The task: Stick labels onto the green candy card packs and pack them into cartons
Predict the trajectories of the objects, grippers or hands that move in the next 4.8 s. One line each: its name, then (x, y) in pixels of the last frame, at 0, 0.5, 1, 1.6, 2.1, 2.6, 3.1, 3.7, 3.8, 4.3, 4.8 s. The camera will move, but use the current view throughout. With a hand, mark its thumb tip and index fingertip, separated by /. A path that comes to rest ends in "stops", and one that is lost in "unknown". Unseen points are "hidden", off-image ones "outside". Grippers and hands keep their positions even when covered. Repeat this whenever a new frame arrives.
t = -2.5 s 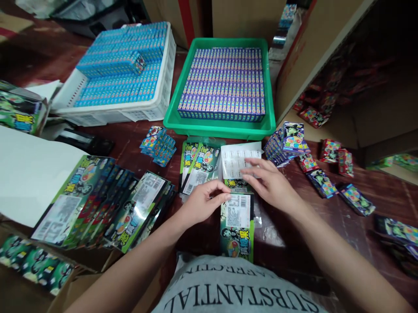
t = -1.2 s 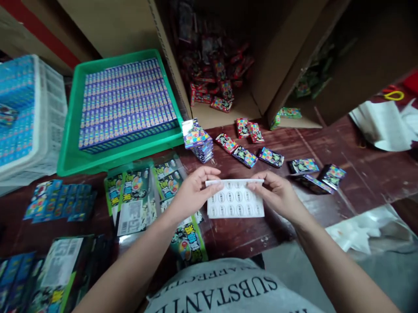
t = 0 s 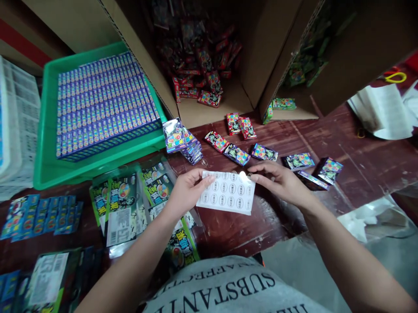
white sticker label sheet: (226, 192) (227, 197) (210, 229) stops
green candy card pack: (179, 237) (179, 237) (183, 244) (177, 254) (174, 231) (172, 250) outside outside outside outside outside
left hand: (216, 179)/(214, 180) (218, 185)/(216, 182) (149, 226)/(157, 224) (142, 252)/(141, 236) (120, 266)/(114, 248) (118, 305)/(107, 294) outside outside unknown
right hand: (254, 178)/(251, 177) (248, 175)/(247, 155) (159, 229)/(145, 201) (145, 235)/(106, 226) (207, 229)/(209, 221) (173, 240)/(184, 232) outside/(55, 265) (124, 270)/(119, 248) (128, 267)/(120, 249) (122, 271)/(102, 257) (88, 291)/(64, 255)

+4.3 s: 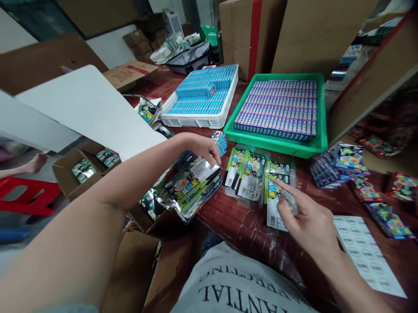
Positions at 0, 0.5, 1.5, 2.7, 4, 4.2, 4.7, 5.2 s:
green candy card pack: (186, 184) (188, 186) (187, 207) (191, 196) (195, 188) (188, 188) stops
green candy card pack: hidden hidden (266, 182) (266, 182) (274, 190) (246, 200) (271, 199) (268, 199)
left hand: (213, 167)/(220, 165) (210, 174)/(218, 167) (210, 194)/(217, 179) (175, 207)/(165, 204) (210, 199)/(210, 187) (247, 192)/(250, 190) (277, 200)/(276, 205) (274, 199)/(267, 195)
right hand: (283, 200)/(275, 183) (242, 192)/(251, 165) (197, 215)/(200, 217) (202, 174)/(215, 168) (272, 220)/(268, 205) (264, 251)/(255, 222) (290, 190)/(290, 189) (288, 180)/(284, 181)

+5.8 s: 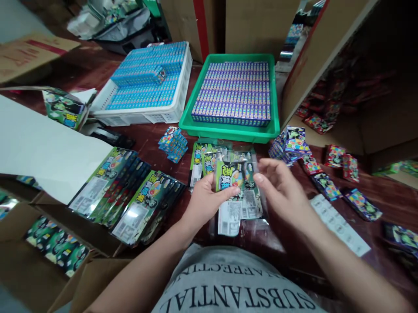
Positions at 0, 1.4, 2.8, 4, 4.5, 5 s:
green candy card pack: (229, 197) (219, 221) hidden (254, 212) (257, 219) (264, 211)
small blue candy box: hidden hidden (365, 171) (284, 233) hidden hidden
small purple candy box: (297, 139) (297, 139) (299, 156) (296, 243) (282, 235) (283, 228)
left hand: (241, 190)/(234, 182) (211, 191)/(211, 179) (297, 178)/(327, 129) (254, 237)/(269, 205) (258, 245)/(269, 210) (263, 235)/(275, 205)
right hand: (256, 178)/(255, 166) (236, 193)/(234, 175) (354, 201)/(404, 145) (282, 254)/(283, 225) (292, 252)/(288, 225) (293, 243)/(290, 218)

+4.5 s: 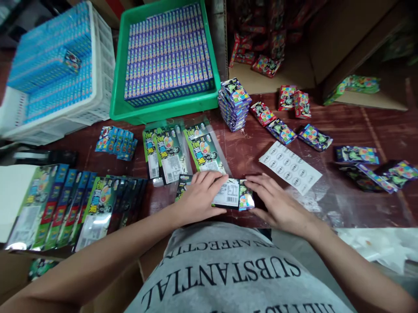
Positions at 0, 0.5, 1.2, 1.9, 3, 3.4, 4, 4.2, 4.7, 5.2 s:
green candy card pack: (209, 191) (208, 184) (220, 171) (199, 160) stops
small red candy box: (263, 113) (263, 113) (263, 113) (273, 106) (266, 213) (267, 214) (258, 209) (258, 212) (259, 209) (231, 208)
small green candy box: (334, 93) (334, 93) (334, 93) (346, 83) (283, 218) (297, 217) (276, 215) (274, 218) (274, 214) (265, 214)
left hand: (225, 212)/(228, 178) (226, 202)/(230, 171) (234, 188)/(236, 157) (285, 107)/(284, 100) (260, 221)/(280, 206) (261, 228)/(285, 202) (260, 229)/(263, 195) (259, 240)/(261, 195) (258, 228)/(274, 194) (232, 223)/(237, 194)
right hand: (254, 207)/(246, 185) (253, 200)/(245, 178) (261, 189)/(273, 140) (339, 105)/(356, 79) (288, 232)/(292, 196) (296, 235)/(311, 203) (274, 238)/(277, 199) (264, 229)/(266, 194) (265, 231)/(272, 195) (255, 230)/(256, 195)

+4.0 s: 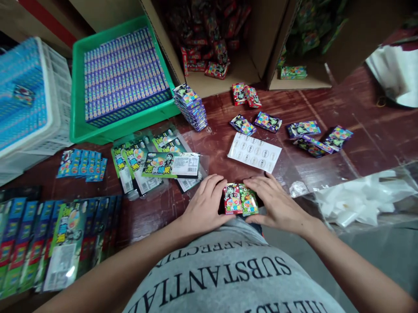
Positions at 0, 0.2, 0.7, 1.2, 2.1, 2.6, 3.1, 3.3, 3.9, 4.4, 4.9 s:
green candy card pack: (171, 165) (171, 165) (171, 165) (171, 165) (177, 187) (190, 196) (194, 193) (198, 188) (210, 181) (207, 177) (206, 176)
small red candy box: (233, 198) (232, 201) (227, 197) (207, 204) (219, 180) (218, 197) hidden hidden hidden hidden hidden
small green candy box: (249, 200) (247, 203) (246, 199) (238, 201) (238, 191) (234, 196) (234, 189) (227, 183) hidden hidden hidden
left hand: (235, 216)/(231, 183) (234, 226)/(229, 184) (228, 214)/(233, 177) (208, 217)/(207, 188) (176, 201)/(185, 171) (191, 210)/(200, 182) (193, 210)/(201, 179) (197, 205)/(198, 170) (209, 166)/(198, 143) (197, 152)/(197, 152) (203, 145)/(202, 147)
right hand: (248, 221)/(243, 183) (239, 215)/(230, 181) (239, 216)/(235, 180) (230, 218)/(224, 184) (222, 198)/(225, 172) (234, 223)/(225, 184) (234, 206)/(224, 180) (226, 215)/(215, 175) (223, 158)/(224, 141) (224, 158)/(221, 154) (216, 148)/(219, 151)

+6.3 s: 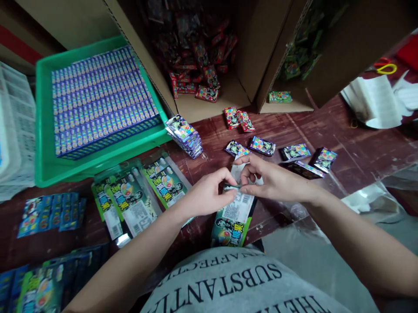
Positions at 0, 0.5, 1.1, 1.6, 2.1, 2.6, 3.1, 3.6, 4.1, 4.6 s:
green candy card pack: (233, 217) (227, 226) (183, 214) (195, 240) (194, 247) (197, 252) (203, 256) (148, 304) outside outside
left hand: (234, 192)/(234, 187) (237, 209)/(230, 191) (158, 233)/(152, 219) (186, 225)/(174, 205) (183, 216)/(185, 209) (188, 223)/(186, 218) (196, 229)/(196, 222) (119, 304)/(106, 273) outside (164, 202)/(156, 192)
right hand: (243, 188)/(234, 166) (237, 200)/(240, 166) (234, 193)/(239, 175) (210, 212)/(219, 177) (209, 214)/(216, 172) (209, 212)/(217, 168) (206, 222)/(207, 217) (157, 239)/(154, 222) (32, 304)/(24, 285) (180, 225)/(181, 200)

